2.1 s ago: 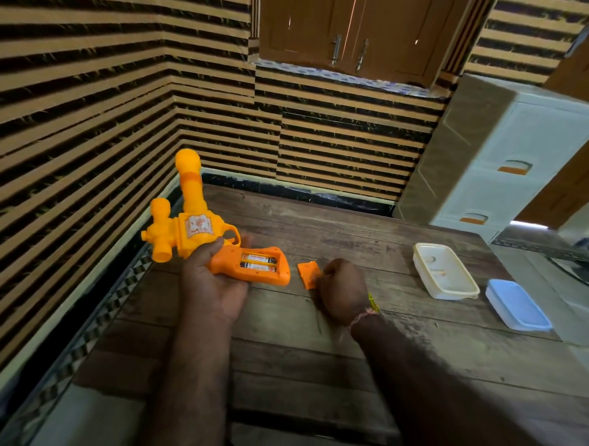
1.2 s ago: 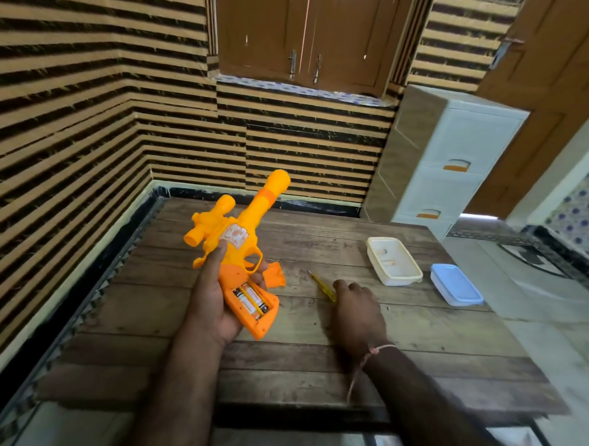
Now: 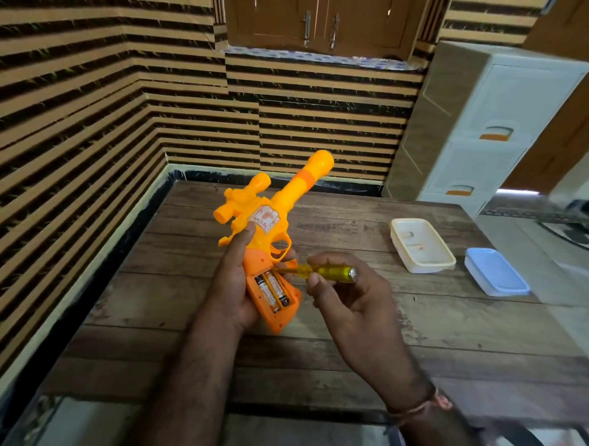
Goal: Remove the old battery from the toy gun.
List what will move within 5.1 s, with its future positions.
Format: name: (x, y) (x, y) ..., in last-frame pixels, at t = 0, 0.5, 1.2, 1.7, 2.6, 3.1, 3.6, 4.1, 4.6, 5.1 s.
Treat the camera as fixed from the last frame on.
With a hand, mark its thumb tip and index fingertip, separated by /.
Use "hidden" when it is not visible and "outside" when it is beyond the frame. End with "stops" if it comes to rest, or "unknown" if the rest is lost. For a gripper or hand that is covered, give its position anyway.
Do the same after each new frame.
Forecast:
orange and yellow toy gun: (264, 229) (264, 228) (268, 229) (318, 263) (317, 257) (322, 263) (320, 259) (295, 245) (285, 244) (285, 242)
yellow screwdriver: (326, 272) (308, 291) (314, 299) (355, 281) (369, 279) (372, 276) (381, 271) (364, 250) (296, 300) (308, 292)
AA battery: (277, 289) (278, 287) (278, 292) (298, 328) (305, 323) (305, 330) (308, 325) (296, 306) (307, 298) (319, 288)
AA battery: (268, 293) (269, 292) (269, 295) (287, 328) (294, 323) (292, 330) (296, 326) (284, 309) (280, 306) (281, 303)
left hand: (253, 225)/(283, 238) (254, 225)/(284, 239) (264, 225)/(292, 237) (322, 262)/(328, 276) (312, 251)/(331, 278) (318, 257)/(339, 277) (312, 252)/(339, 273) (290, 239)/(315, 252) (281, 236)/(304, 248) (279, 233)/(305, 248)
right hand: (310, 276)/(307, 263) (295, 295)/(288, 272) (289, 296)/(287, 280) (323, 286)/(328, 300) (333, 277)/(338, 289) (337, 281)/(343, 295) (350, 269)/(353, 281) (331, 251)/(338, 266) (297, 314)/(275, 284) (302, 306)/(292, 303)

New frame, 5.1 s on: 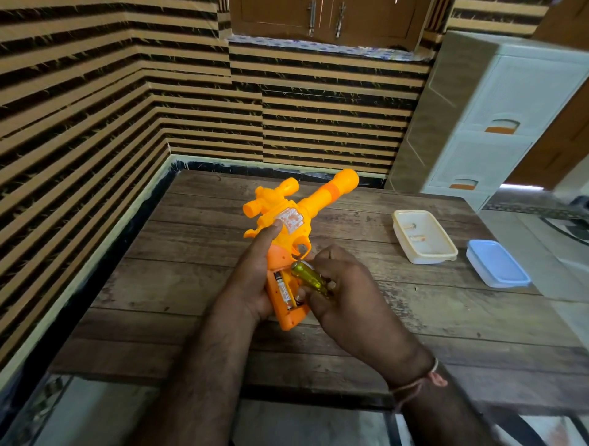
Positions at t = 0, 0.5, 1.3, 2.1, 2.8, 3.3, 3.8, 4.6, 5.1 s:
orange and yellow toy gun: (289, 230) (280, 224) (274, 220) (276, 222) (276, 220) (278, 220) (280, 219) (333, 244) (310, 233)
yellow screwdriver: (311, 278) (368, 245) (352, 284) (354, 281) (364, 267) (330, 250) (326, 253) (352, 250) (346, 244)
AA battery: (321, 275) (333, 265) (331, 294) (336, 284) stops
AA battery: (284, 290) (276, 286) (272, 282) (273, 284) (274, 283) (276, 283) (277, 283) (308, 317) (295, 298)
left hand: (283, 221)/(308, 236) (274, 218)/(300, 235) (266, 213)/(292, 226) (270, 216)/(296, 228) (268, 216)/(295, 227) (268, 216)/(292, 227) (271, 215)/(293, 224) (331, 245)/(349, 269) (305, 228)/(330, 241)
right hand: (305, 292)/(295, 288) (340, 251)/(345, 253) (338, 302)/(351, 305) (340, 293)/(349, 299) (351, 268)/(368, 289) (315, 249)/(305, 253) (309, 250)/(304, 253) (357, 224)/(344, 249) (343, 225)/(333, 245)

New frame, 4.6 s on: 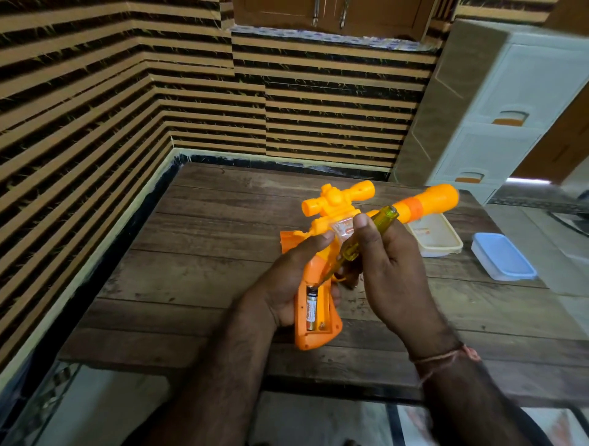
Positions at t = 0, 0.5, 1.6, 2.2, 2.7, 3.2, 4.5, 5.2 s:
orange and yellow toy gun: (338, 235) (314, 225) (311, 223) (304, 223) (300, 220) (277, 211) (280, 206) (281, 206)
yellow screwdriver: (357, 241) (351, 235) (369, 231) (310, 280) (337, 254) (357, 272) (346, 254) (332, 257)
AA battery: (312, 308) (299, 289) (300, 287) (293, 282) (308, 281) (336, 282) hidden hidden
AA battery: hidden hidden hidden hidden (289, 276) (273, 267) (279, 268) (278, 266)
left hand: (335, 237)/(353, 261) (309, 219)/(334, 233) (305, 218)/(330, 235) (300, 217)/(323, 233) (296, 211)/(321, 230) (270, 205)/(296, 220) (268, 203)/(300, 216) (269, 203)/(300, 213)
right hand: (362, 215)/(349, 240) (348, 216)/(338, 236) (354, 214)/(350, 232) (295, 286)/(295, 281) (309, 263)/(318, 264) (331, 287)/(348, 288) (325, 244)/(324, 271) (311, 252)/(305, 243)

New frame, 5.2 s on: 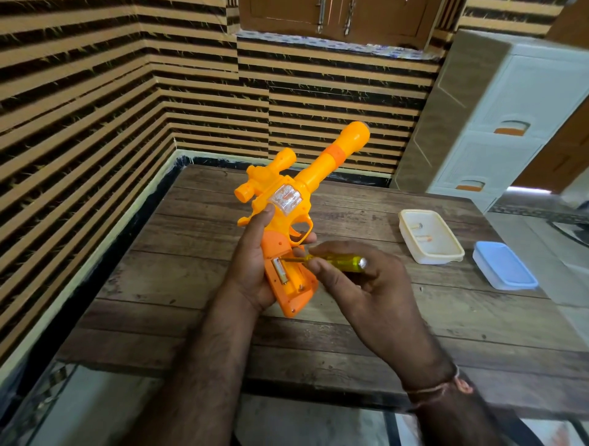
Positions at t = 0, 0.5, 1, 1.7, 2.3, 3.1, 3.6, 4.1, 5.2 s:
orange and yellow toy gun: (284, 210) (285, 209) (276, 207) (274, 210) (289, 210) (320, 225) (333, 235) (314, 225) (301, 220)
yellow screwdriver: (335, 262) (335, 259) (348, 259) (297, 289) (341, 261) (355, 243) (368, 241) (371, 239) (303, 293)
AA battery: (280, 270) (280, 271) (278, 267) (275, 268) (286, 279) (305, 294) (313, 305) (301, 291) hidden
left hand: (273, 207)/(302, 218) (274, 207)/(309, 218) (271, 203)/(300, 217) (266, 207)/(298, 221) (282, 206)/(310, 230) (311, 222)/(341, 226) (325, 231)/(352, 243) (307, 222)/(335, 235) (292, 215)/(321, 234)
right hand: (315, 257)/(309, 248) (317, 256)/(310, 245) (330, 245)/(319, 252) (292, 309)/(277, 273) (331, 252)/(309, 249) (355, 221)/(331, 250) (376, 215)/(350, 246) (352, 221)/(340, 242) (296, 307)/(284, 269)

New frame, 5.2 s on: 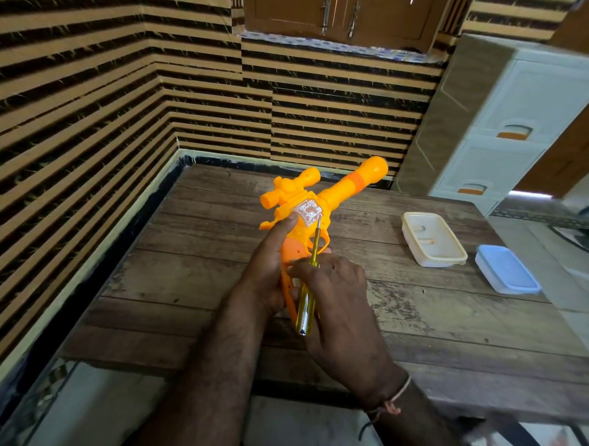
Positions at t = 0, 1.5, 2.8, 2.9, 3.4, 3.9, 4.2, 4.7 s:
orange and yellow toy gun: (306, 222) (276, 210) (192, 216) (195, 217) (208, 224) (207, 222) (211, 221) (210, 230)
orange battery cover: hidden (299, 249) (299, 249) (299, 249) (299, 249) (300, 235) (309, 239) (314, 242)
yellow screwdriver: (307, 294) (375, 282) (295, 280) (291, 278) (305, 302) stops
left hand: (297, 217)/(326, 235) (268, 206)/(299, 219) (189, 209)/(198, 209) (193, 210)/(200, 206) (218, 223)/(216, 218) (219, 221)/(214, 217) (222, 222)/(217, 217) (205, 224)/(201, 228)
right hand: (301, 309)/(289, 270) (355, 296)/(365, 272) (280, 278)/(304, 282) (281, 271)/(306, 274) (303, 250)/(310, 243) (284, 243)/(292, 246) (302, 243)/(301, 248) (307, 249)/(313, 242)

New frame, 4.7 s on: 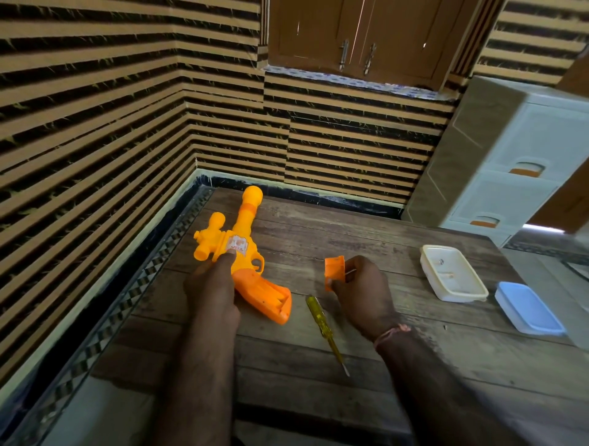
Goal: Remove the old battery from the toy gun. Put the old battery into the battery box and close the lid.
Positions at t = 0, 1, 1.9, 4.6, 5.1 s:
cream plastic box: (454, 273) (449, 269) (419, 270) (443, 278) (443, 278)
blue lidded plastic box: (529, 308) (529, 308) (529, 308) (351, 279) (352, 288)
left hand: (233, 249)/(229, 252) (350, 265)/(349, 251) (350, 265)/(355, 259) (351, 245)/(365, 276) unknown
right hand: (331, 277)/(337, 271) (425, 288)/(449, 273) (401, 285)/(432, 270) (373, 285)/(358, 278) (380, 282)/(374, 324)

